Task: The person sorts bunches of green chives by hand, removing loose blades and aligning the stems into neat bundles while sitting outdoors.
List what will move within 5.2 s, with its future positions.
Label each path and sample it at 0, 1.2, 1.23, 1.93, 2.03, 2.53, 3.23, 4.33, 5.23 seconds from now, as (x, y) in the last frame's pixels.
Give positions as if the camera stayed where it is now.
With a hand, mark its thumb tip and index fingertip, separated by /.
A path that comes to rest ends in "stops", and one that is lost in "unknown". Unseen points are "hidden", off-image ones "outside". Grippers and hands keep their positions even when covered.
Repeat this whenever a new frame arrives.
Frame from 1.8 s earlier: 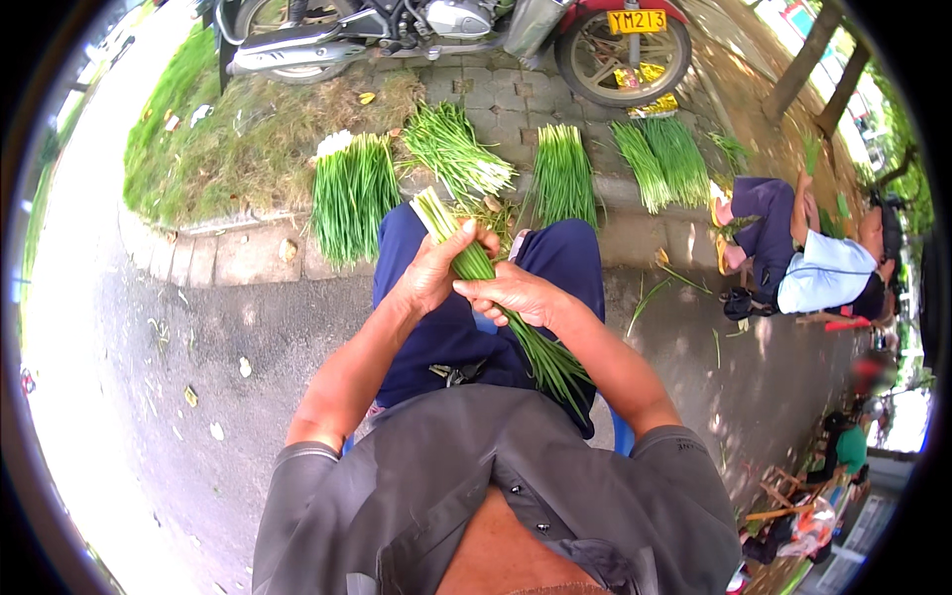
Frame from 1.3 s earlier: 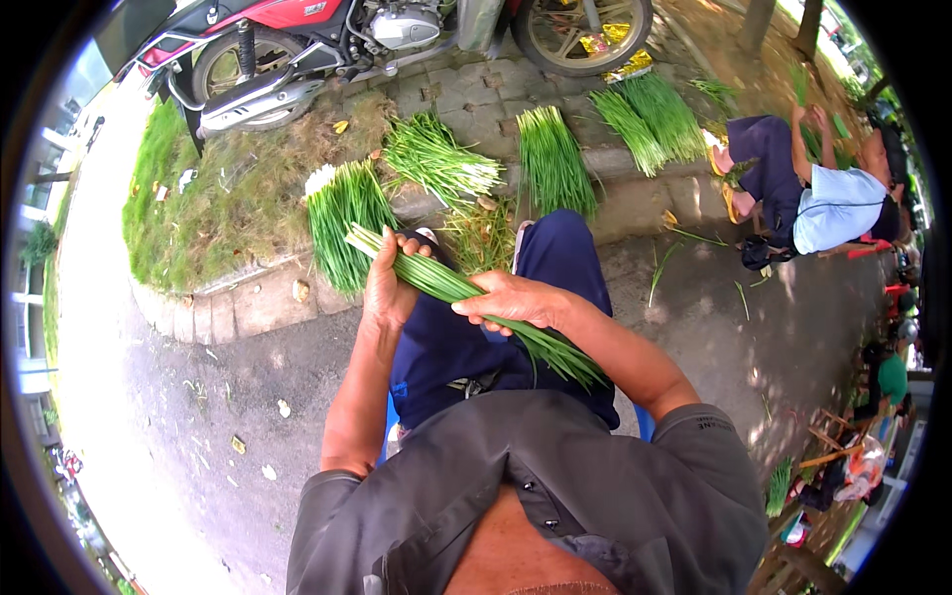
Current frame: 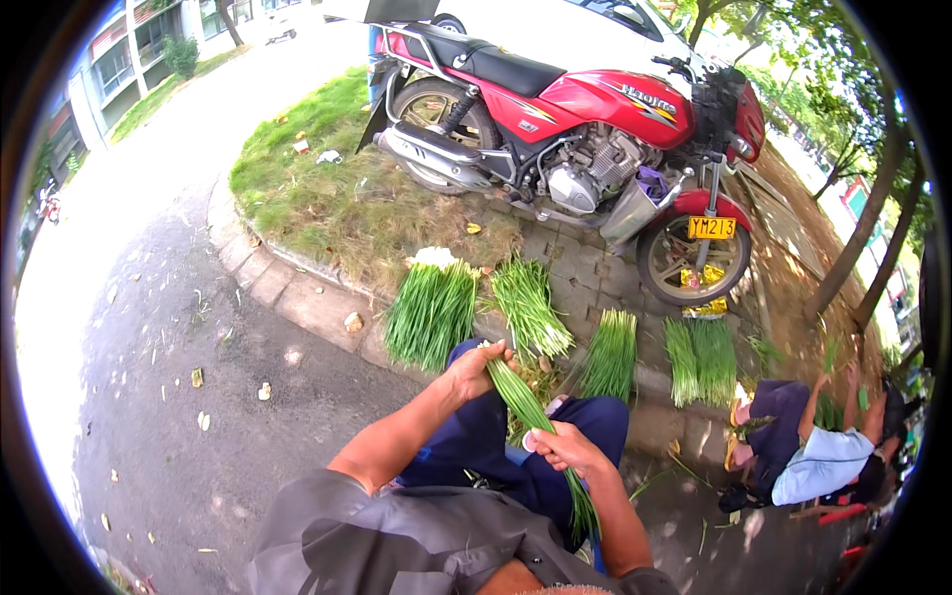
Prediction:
bunch of green chives: (538, 424) (619, 434) (620, 434) (608, 477) (609, 478) (646, 380) (619, 367) hidden hidden
left hand: (504, 340)/(507, 347) (594, 370)/(590, 376) (595, 370)/(592, 376) (598, 360)/(592, 366) (596, 364)/(590, 370) (592, 376)/(586, 376) (587, 387)/(584, 388) (560, 303)/(573, 312) (570, 305)/(558, 292)
right hand: (536, 433)/(537, 440) (619, 421)/(612, 430) (618, 422)/(612, 432) (607, 460)/(604, 471) (606, 463)/(602, 474) (641, 368)/(639, 379) (624, 360)/(633, 365) (573, 299)/(574, 295) (545, 307)/(539, 299)

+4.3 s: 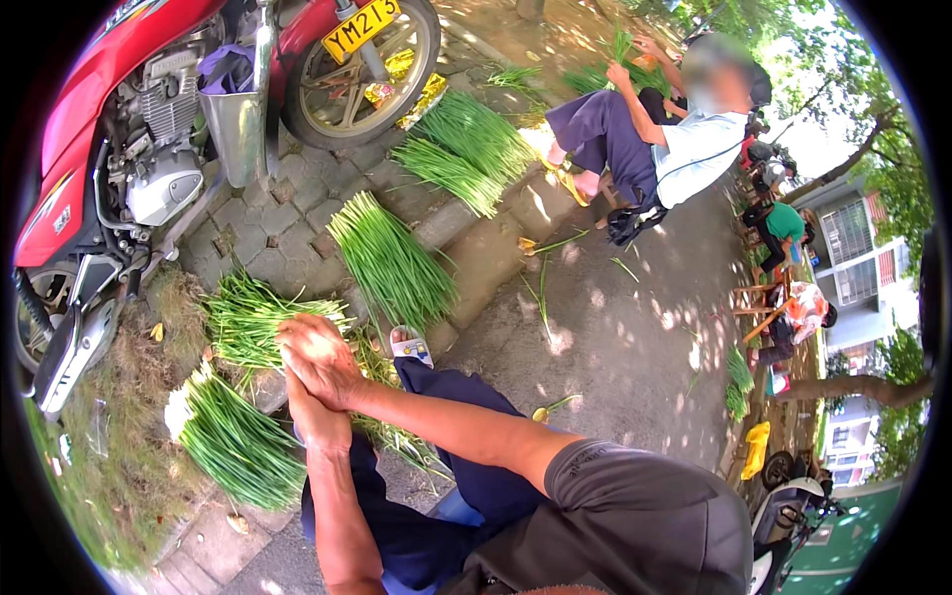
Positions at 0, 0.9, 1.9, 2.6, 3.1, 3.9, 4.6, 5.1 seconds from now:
left hand: (286, 362)/(306, 337) (296, 356)/(268, 338) (307, 357)/(300, 343) (302, 362)/(306, 355) (304, 363)/(314, 360) (217, 450)/(207, 462) (202, 445)/(198, 451) (206, 440)/(199, 448)
right hand: (289, 351)/(284, 336) (283, 385)/(268, 385) (302, 336)/(301, 336) (300, 328)/(300, 328) (313, 309)/(312, 316) (321, 331)/(323, 336) (319, 370)/(325, 373) (319, 387)/(327, 386)

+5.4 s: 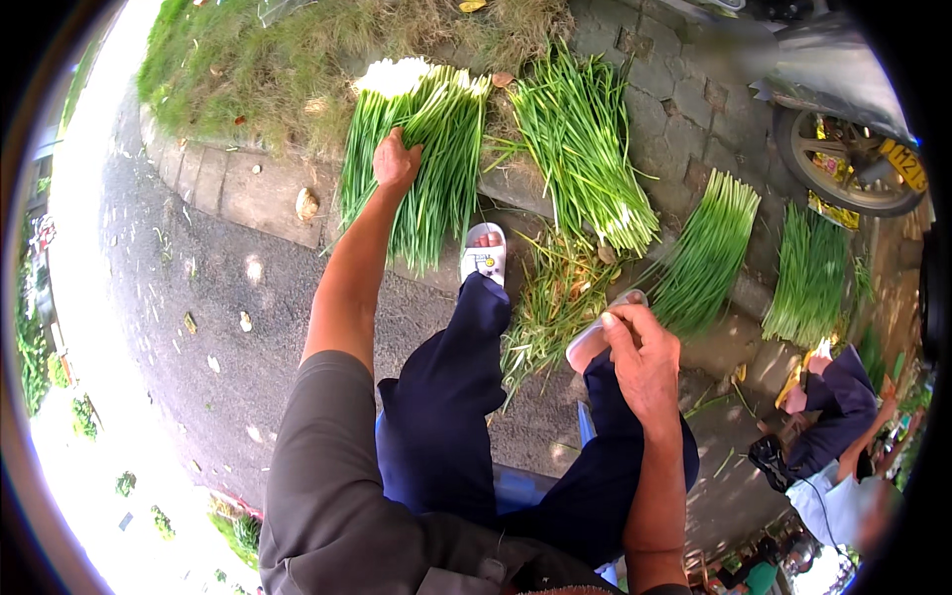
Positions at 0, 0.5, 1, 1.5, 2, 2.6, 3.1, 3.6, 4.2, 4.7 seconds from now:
bunch of green chives: hidden hidden hidden hidden (403, 147) (407, 145) (384, 160) (476, 207) (667, 368) (643, 336)
left hand: (422, 146)/(403, 130) (425, 140)/(409, 131) (448, 143)/(419, 129) (408, 122)/(387, 114) (427, 119)/(401, 111) (423, 128)/(408, 125) (391, 127)/(392, 128) (511, 185)/(518, 189) (691, 351)/(688, 342) (647, 334)/(628, 317)
right hand: (610, 318)/(612, 320) (602, 328)/(609, 327) (595, 338)/(602, 333) (595, 344)/(603, 337) (593, 346)/(603, 335) (591, 353)/(604, 342) (588, 345)/(597, 337) (640, 277)/(647, 241) (756, 322)/(714, 298) (683, 270)/(686, 247)

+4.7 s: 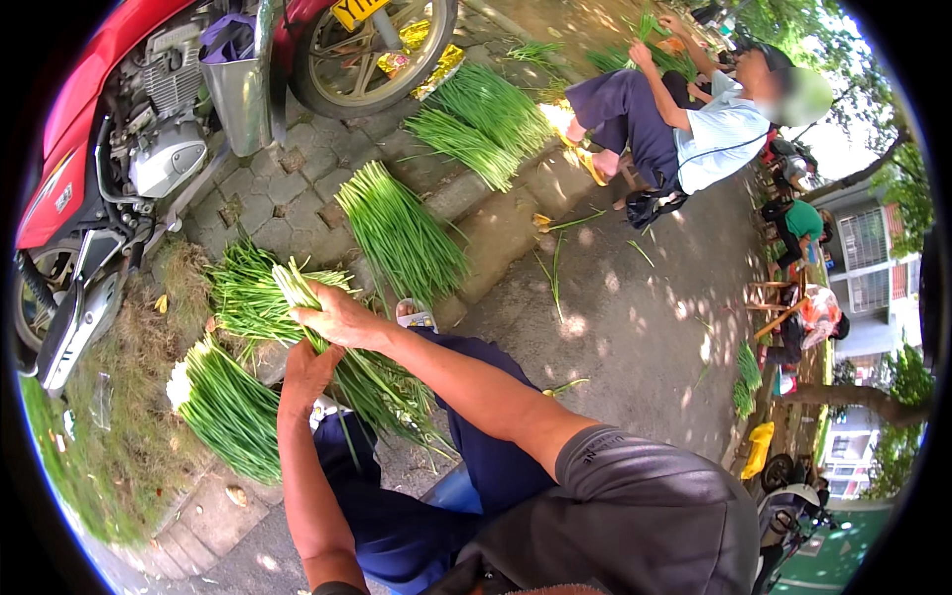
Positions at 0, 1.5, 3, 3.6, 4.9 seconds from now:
bunch of green chives: (342, 350) (305, 354) (266, 313) (204, 312) (238, 291)
left hand: (341, 347)/(334, 352) (295, 311)/(305, 309) (250, 312)/(278, 307) (224, 315)/(238, 297) (261, 313)/(268, 292)
right hand: (294, 311)/(293, 297) (294, 264)/(293, 261) (286, 366)/(260, 357) (272, 332)/(267, 304) (272, 323)/(271, 332)

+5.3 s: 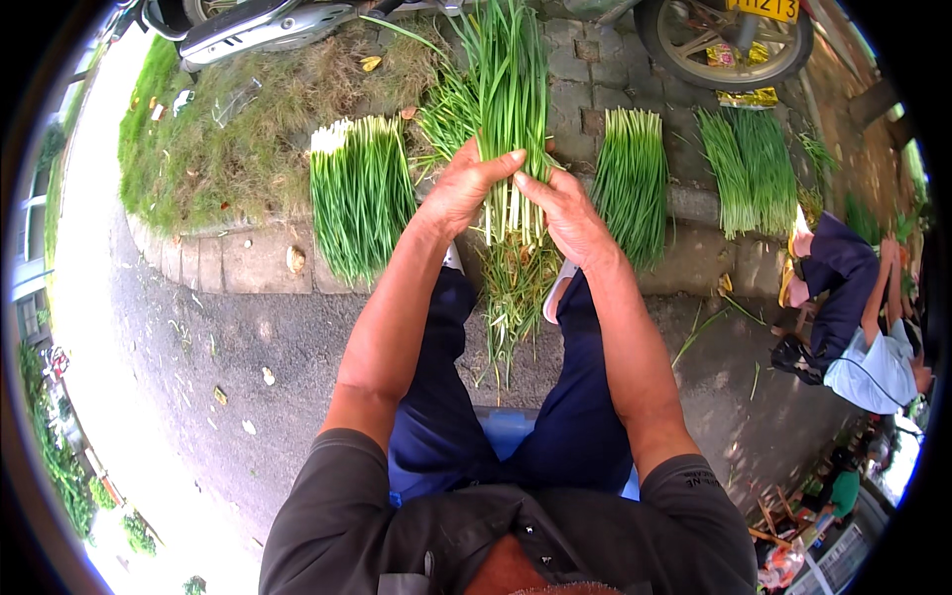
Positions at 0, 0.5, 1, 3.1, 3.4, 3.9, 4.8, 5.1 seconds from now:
bunch of green chives: (510, 116) (518, 123) (498, 122) (434, 119) (456, 118) (472, 118) (461, 118) (462, 106)
left hand: (526, 150)/(536, 133) (534, 164)/(543, 139) (514, 142)/(519, 129) (471, 118)/(478, 98) (494, 135)/(493, 99) (514, 144)/(511, 103) (508, 137)/(491, 98) (514, 144)/(509, 110)
right hand: (519, 177)/(506, 162) (503, 200)/(504, 182) (496, 211)/(503, 214) (541, 162)/(503, 173) (526, 176)/(506, 177) (530, 171)/(510, 172) (552, 158)/(520, 164) (490, 195)/(493, 188)

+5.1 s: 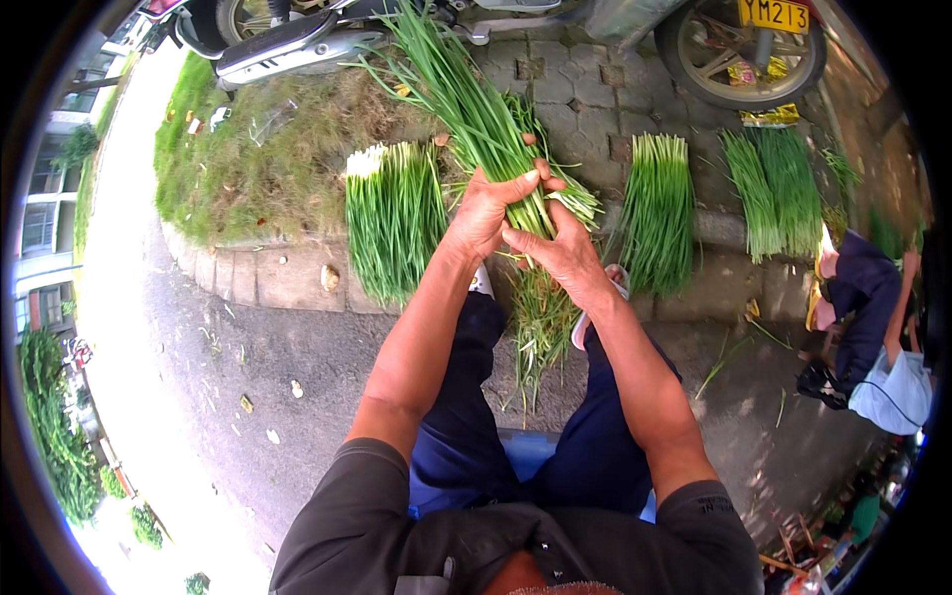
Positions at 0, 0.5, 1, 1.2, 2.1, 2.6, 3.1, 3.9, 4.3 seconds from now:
bunch of green chives: (488, 137) (447, 154) (495, 176) (541, 164) (488, 183) (506, 199) (507, 199) (476, 196) (473, 198)
left hand: (538, 173)/(533, 140) (467, 152)/(482, 151) (269, 232)/(266, 230) (453, 217)/(469, 217) (520, 215)/(538, 203) (542, 259)/(545, 206) (534, 248)/(546, 222) (515, 216)/(516, 201) (513, 216)/(512, 198)
right hand: (516, 223)/(520, 216) (489, 254)/(489, 247) (540, 245)/(549, 248) (537, 231)/(542, 237) (531, 217)/(528, 230) (530, 240)/(534, 251) (538, 222)/(544, 236) (524, 241)/(532, 240) (521, 253)/(530, 259)

